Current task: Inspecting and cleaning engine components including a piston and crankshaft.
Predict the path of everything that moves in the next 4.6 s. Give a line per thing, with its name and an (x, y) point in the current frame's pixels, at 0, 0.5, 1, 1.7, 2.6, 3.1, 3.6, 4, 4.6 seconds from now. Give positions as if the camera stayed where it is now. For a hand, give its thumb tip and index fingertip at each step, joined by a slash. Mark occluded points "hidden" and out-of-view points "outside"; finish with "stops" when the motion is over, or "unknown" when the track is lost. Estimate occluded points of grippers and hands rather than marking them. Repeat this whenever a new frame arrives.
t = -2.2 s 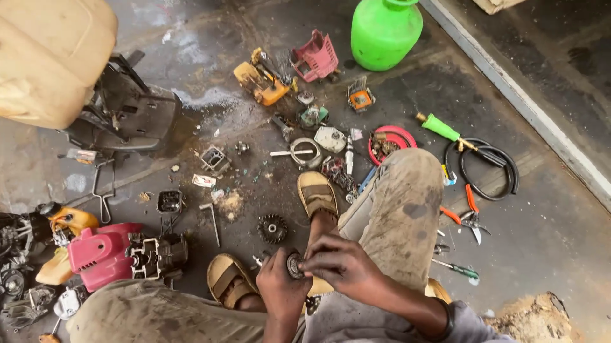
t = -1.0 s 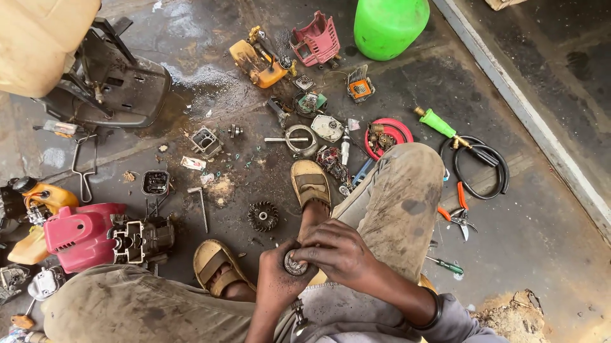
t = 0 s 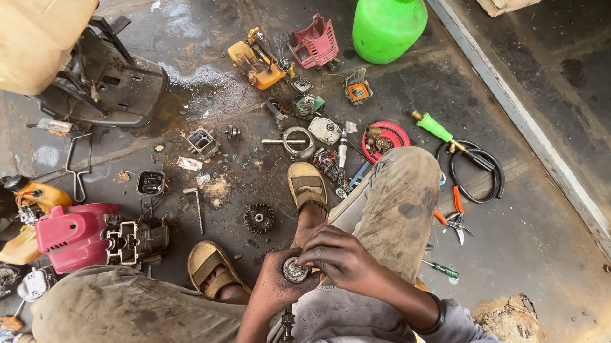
left hand: (323, 279)/(315, 267) (320, 282)/(313, 265) (325, 283)/(317, 269) (324, 278)/(314, 272) (325, 282)/(312, 270) (334, 294)/(314, 266) (333, 293)/(307, 262) (336, 291)/(307, 259) (338, 293)/(307, 261)
right hand: (315, 262)/(300, 260) (317, 270)/(300, 268) (313, 266)/(300, 261) (313, 273)/(305, 266) (312, 283)/(303, 275) (314, 280)/(304, 273) (316, 278)/(310, 270) (316, 274)/(310, 265) (319, 269)/(310, 258)

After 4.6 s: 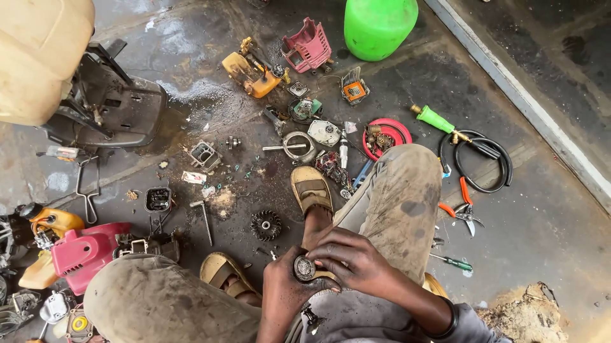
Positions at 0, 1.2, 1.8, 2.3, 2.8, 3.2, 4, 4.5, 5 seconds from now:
metal piston and crankshaft assembly: (305, 269) (302, 267) (276, 267) (278, 263) (279, 261) (281, 256) (281, 255) (282, 258) (284, 286)
purple toothbrush: hidden hidden (296, 283) hidden hidden hidden hidden (327, 240) (348, 225)
left hand: (340, 287)/(307, 260) (332, 281)/(300, 256) (297, 261)/(273, 250) (292, 255)/(271, 245) (281, 250)/(270, 240) (276, 246)/(269, 236) (273, 245)/(266, 235) (285, 247)/(272, 239) (303, 254)/(282, 259)
right hand: (319, 264)/(310, 254) (312, 264)/(304, 255) (294, 264)/(293, 246) (284, 256)/(278, 245) (290, 263)/(280, 250) (298, 251)/(293, 244) (297, 260)/(297, 260) (313, 233)/(316, 231) (335, 224)/(342, 217)

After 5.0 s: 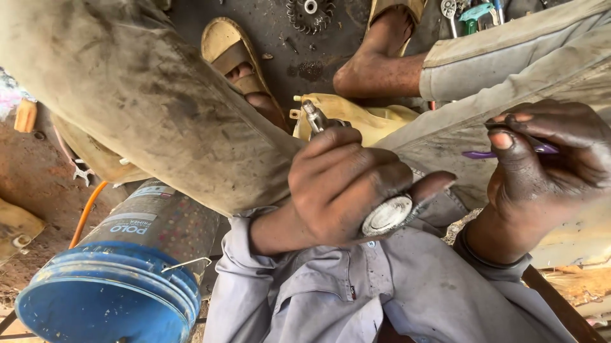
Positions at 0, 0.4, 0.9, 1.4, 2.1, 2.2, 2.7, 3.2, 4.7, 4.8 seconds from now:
metal piston and crankshaft assembly: (386, 215) (383, 177) (389, 178) (384, 172) (352, 153) (350, 150) (358, 152) (358, 146) (370, 138) (371, 137)
purple toothbrush: (520, 151) (479, 147) (423, 143) (419, 145) (408, 126) (406, 123) (398, 109) (395, 117) hidden (391, 109)
left hand: (448, 185)/(403, 171) (430, 149)/(398, 149) (420, 183)/(408, 148) (409, 184)/(399, 145) (315, 88)/(378, 124) (300, 76)/(372, 120) (304, 71)/(379, 99) (301, 68)/(386, 80) (353, 83)/(367, 62) (352, 84)/(360, 55)
right hand: (493, 133)/(520, 130) (442, 189)/(467, 182) (418, 185)/(413, 178) (439, 172)/(414, 180) (407, 145)/(415, 141) (390, 146)/(406, 135) (373, 149)/(378, 144) (391, 144)/(385, 150) (385, 126)/(393, 122) (397, 114)/(399, 116)

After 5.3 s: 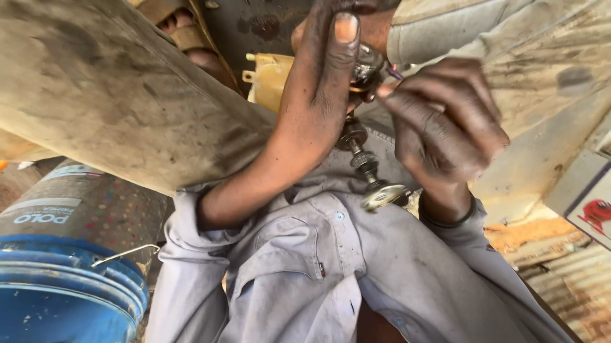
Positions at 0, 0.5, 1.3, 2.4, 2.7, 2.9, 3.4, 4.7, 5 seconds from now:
metal piston and crankshaft assembly: (361, 100) (357, 113) (370, 119) (376, 95) (367, 61) (360, 70) (321, 45) (366, 128) (374, 135)
purple toothbrush: (393, 72) (399, 74) (410, 77) (502, 70) (419, 43) (417, 32) (509, 16) (421, 114) (433, 93)
left hand: (337, 39)/(357, 12) (338, 62)/(361, 52) (305, 43)/(385, 49) (385, 83)/(370, 6) (389, 68)/(365, 11) (392, 73)/(355, 26) (366, 61)/outside (370, 182)/(398, 99) (376, 191)/(398, 105)
right hand: (401, 87)/(398, 91) (393, 101)/(389, 106) (393, 89)/(401, 89) (570, 51)/(591, 40) outside outside outside (423, 142)/(412, 147) (414, 143)/(419, 151)

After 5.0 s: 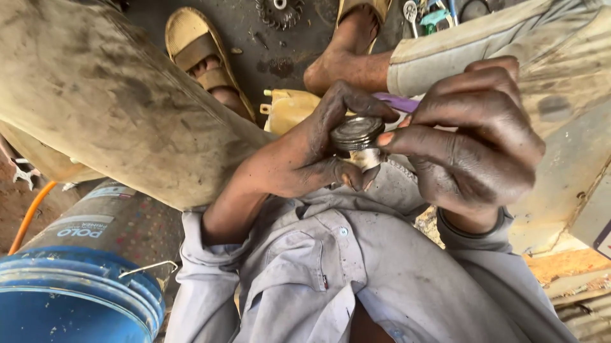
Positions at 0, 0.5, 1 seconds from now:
metal piston and crankshaft assembly: (358, 140) (352, 133) (350, 119)
purple toothbrush: (399, 103) (392, 118) (401, 102)
left hand: (363, 187)/(377, 116) (362, 168)/(337, 79) (369, 160)/(324, 68)
right hand: (390, 145)/(392, 149) (380, 148)/(378, 145) (396, 127)/(388, 129)

